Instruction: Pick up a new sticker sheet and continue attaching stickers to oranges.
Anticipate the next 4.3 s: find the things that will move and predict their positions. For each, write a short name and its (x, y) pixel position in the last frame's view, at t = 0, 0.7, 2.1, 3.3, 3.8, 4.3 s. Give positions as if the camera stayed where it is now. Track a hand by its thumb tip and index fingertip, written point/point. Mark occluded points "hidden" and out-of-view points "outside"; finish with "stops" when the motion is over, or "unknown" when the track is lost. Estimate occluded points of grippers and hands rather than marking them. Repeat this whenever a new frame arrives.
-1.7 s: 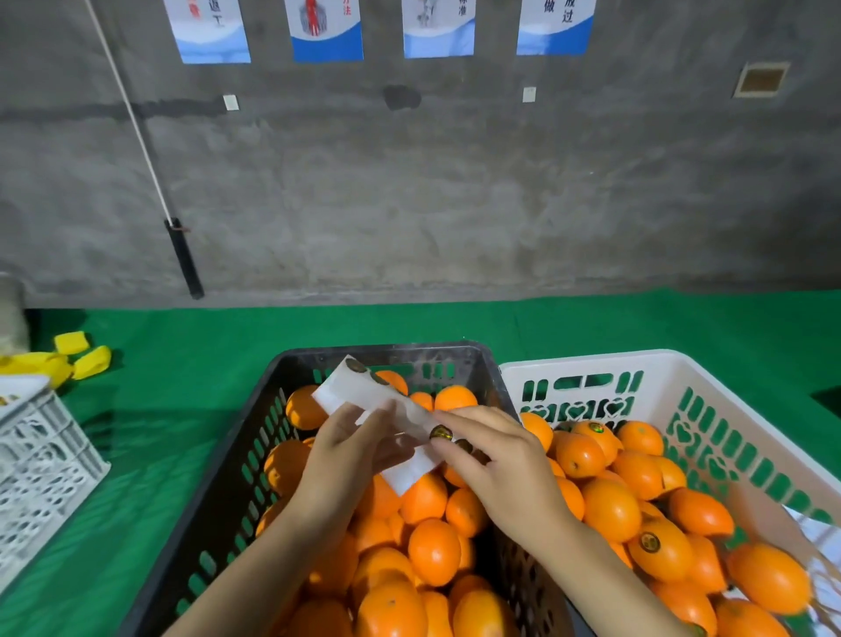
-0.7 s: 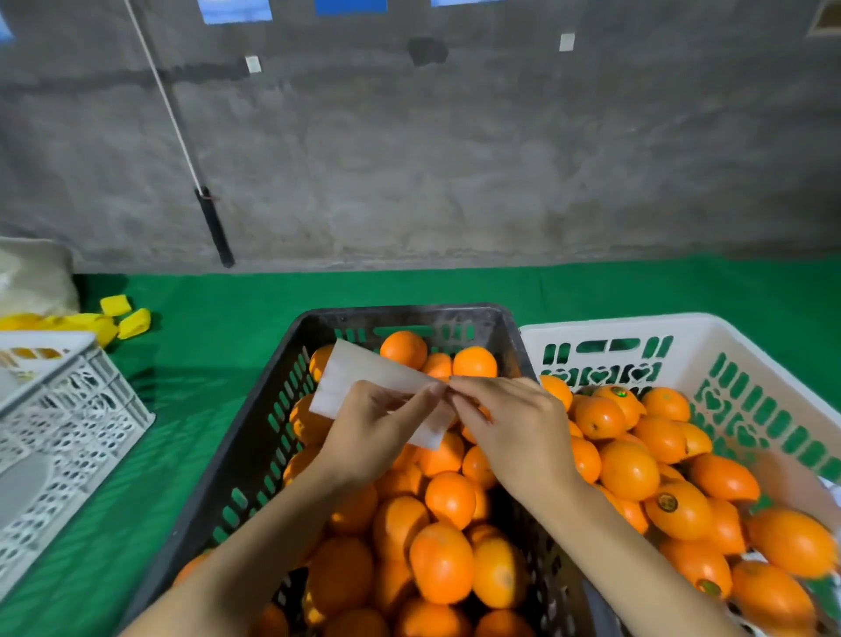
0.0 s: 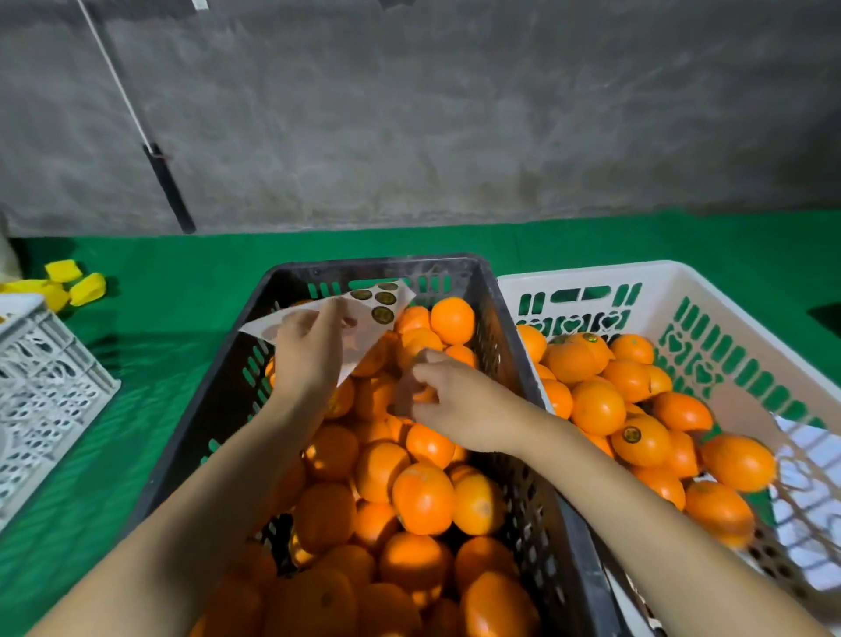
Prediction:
white sticker sheet: (339, 322) (340, 343) (376, 324) (365, 325) (333, 327) (341, 341)
orange: (423, 498) (423, 498) (555, 317) (541, 342) stops
left hand: (337, 300)/(360, 312) (365, 319)/(379, 346) (364, 313)/(373, 308) (412, 330)/(432, 332) (365, 310)/(378, 316) (377, 314)/(384, 329)
right hand: (400, 403)/(405, 409) (420, 483)/(398, 436) (534, 336)/(576, 305) (436, 348)/(429, 328) (425, 414)/(424, 421) (461, 484)/(457, 483)

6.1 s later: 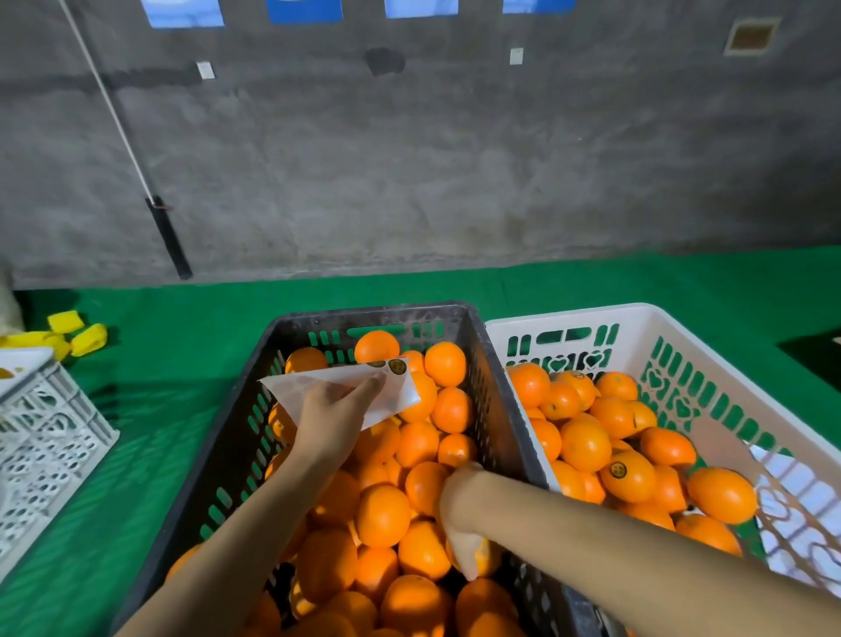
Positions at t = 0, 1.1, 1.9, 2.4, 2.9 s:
white sticker sheet: (344, 390) (384, 361) (379, 350) (360, 364) (359, 369)
orange: (476, 552) hidden (652, 440) stops
left hand: (379, 367)/(378, 390) (366, 374)/(379, 383) (413, 384)/(423, 375) (410, 378)/(424, 377) (403, 374)/(414, 377)
right hand: (474, 555)/(454, 504) (529, 376)/(569, 349) (436, 389)/(424, 366) (435, 387)/(422, 371) (424, 396)/(420, 377)

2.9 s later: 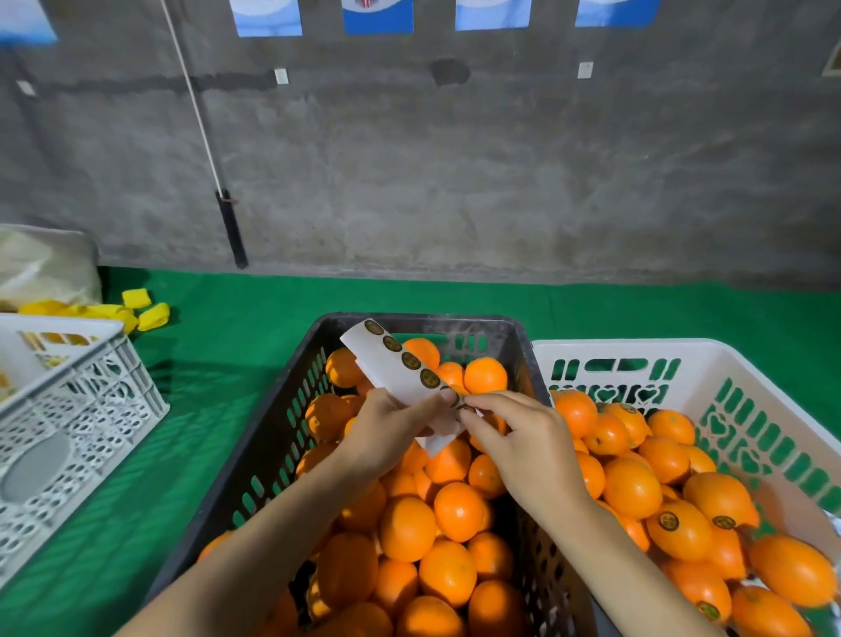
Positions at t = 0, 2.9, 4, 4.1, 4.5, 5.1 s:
white sticker sheet: (401, 377) (383, 396) (433, 380) (447, 396) (437, 380) (442, 388)
orange: hidden (358, 572) (678, 463) stops
left hand: (446, 388)/(456, 392) (420, 380)/(379, 416) (456, 404)/(457, 396) (465, 407)/(475, 402) (452, 393)/(466, 393) (446, 389)/(467, 400)
right hand: (465, 413)/(462, 393) (337, 633)/(351, 574) (474, 409)/(478, 381) (470, 412)/(474, 379) (483, 418)/(477, 397) (483, 421)/(481, 409)

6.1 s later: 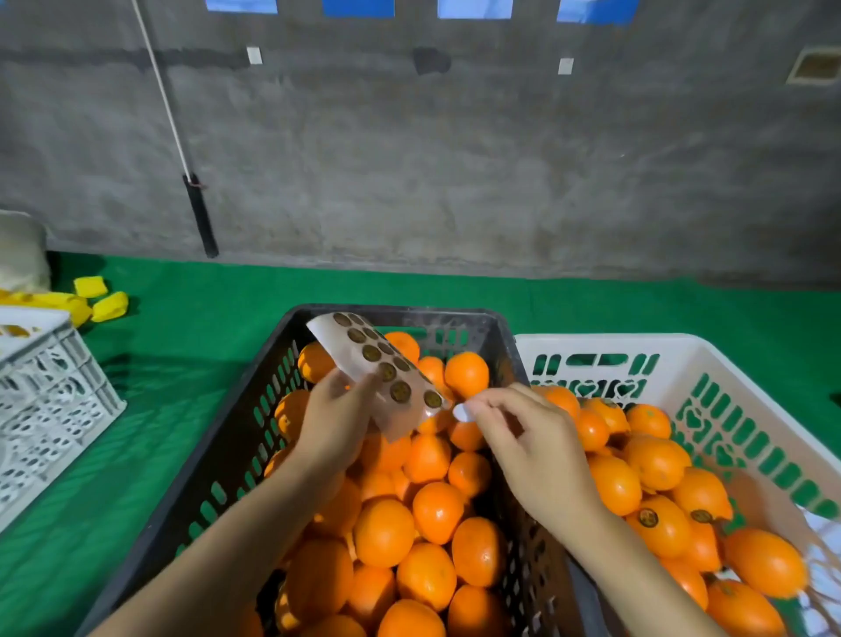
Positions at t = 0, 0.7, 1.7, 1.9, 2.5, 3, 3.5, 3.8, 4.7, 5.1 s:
white sticker sheet: (378, 370) (379, 385) (385, 383) (386, 385) (387, 384) (389, 385) (393, 387) (391, 387) (402, 386) (409, 383)
orange: (478, 552) (478, 552) (478, 552) (478, 552) (478, 552) (478, 552) (478, 552) (473, 555) (602, 410) (616, 434)
left hand: (378, 365)/(380, 365) (368, 364)/(369, 375) (374, 367)/(372, 370) (375, 368)/(373, 368) (380, 371)/(375, 361) (383, 375)/(378, 363) (386, 376)/(384, 362) (389, 376)/(389, 363) (392, 373)/(406, 367) (389, 369)/(401, 358)
right hand: (473, 405)/(463, 410) (446, 529)/(466, 539) (455, 533)/(434, 525) (457, 536)/(447, 532) (449, 527)/(441, 521) (465, 539)/(458, 539) (458, 537)/(484, 512) (478, 586)/(488, 519) (579, 414)/(637, 381) (450, 409)/(449, 379)

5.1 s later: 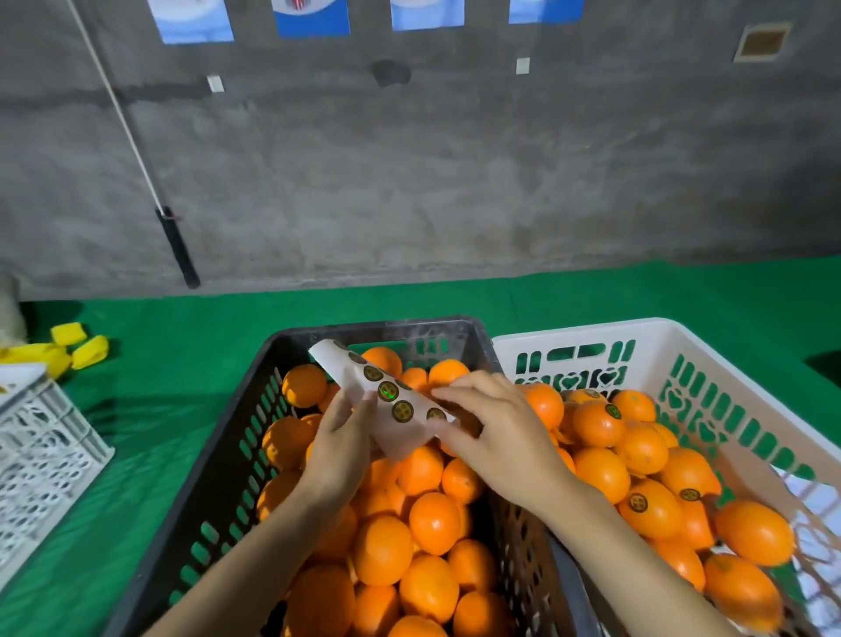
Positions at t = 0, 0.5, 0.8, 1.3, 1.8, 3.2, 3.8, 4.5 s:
white sticker sheet: (388, 398) (388, 385) (387, 392) (376, 399) (371, 397) (350, 392) (283, 368) (359, 398)
orange: (382, 549) (382, 549) (382, 549) (382, 549) (382, 549) (382, 549) (372, 480) (582, 393)
left hand: (367, 386)/(379, 374) (426, 411)/(435, 403) (417, 406)/(435, 405) (410, 397)/(437, 412) (415, 406)/(432, 420) (374, 387)/(368, 392) (324, 357)/(324, 360) (378, 390)/(385, 381)
right hand: (430, 420)/(426, 390) (436, 424)/(430, 396) (434, 421)/(431, 400) (437, 419)/(436, 410) (442, 419)/(444, 418) (368, 523)/(364, 498) (363, 523)/(384, 464) (567, 400)/(608, 369)

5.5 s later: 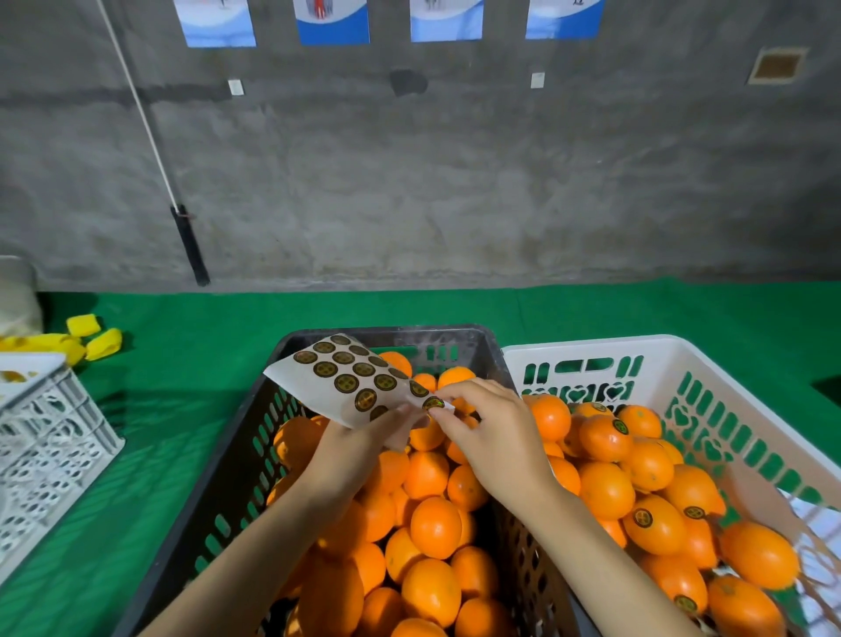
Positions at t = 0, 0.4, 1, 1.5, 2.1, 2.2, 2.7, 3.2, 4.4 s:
white sticker sheet: (352, 381) (352, 382) (324, 351) (355, 363) (368, 367) (369, 366) (374, 368) (327, 369) (404, 395)
orange: (435, 527) (435, 527) (435, 527) (435, 527) (435, 527) (435, 527) (430, 532) (429, 428) (685, 437)
left hand: (402, 405)/(406, 385) (408, 405)/(414, 381) (369, 383)/(354, 357) (388, 398)/(375, 373) (395, 405)/(381, 373) (396, 405)/(383, 373) (400, 408)/(387, 377) (368, 394)/(367, 370) (428, 432)/(421, 416)
right hand: (434, 408)/(432, 390) (437, 405)/(432, 400) (428, 479)/(424, 487) (435, 498)/(440, 501) (429, 490)/(424, 469) (431, 500)/(425, 469) (417, 546)/(435, 500) (415, 458)/(433, 422) (434, 408)/(428, 393)

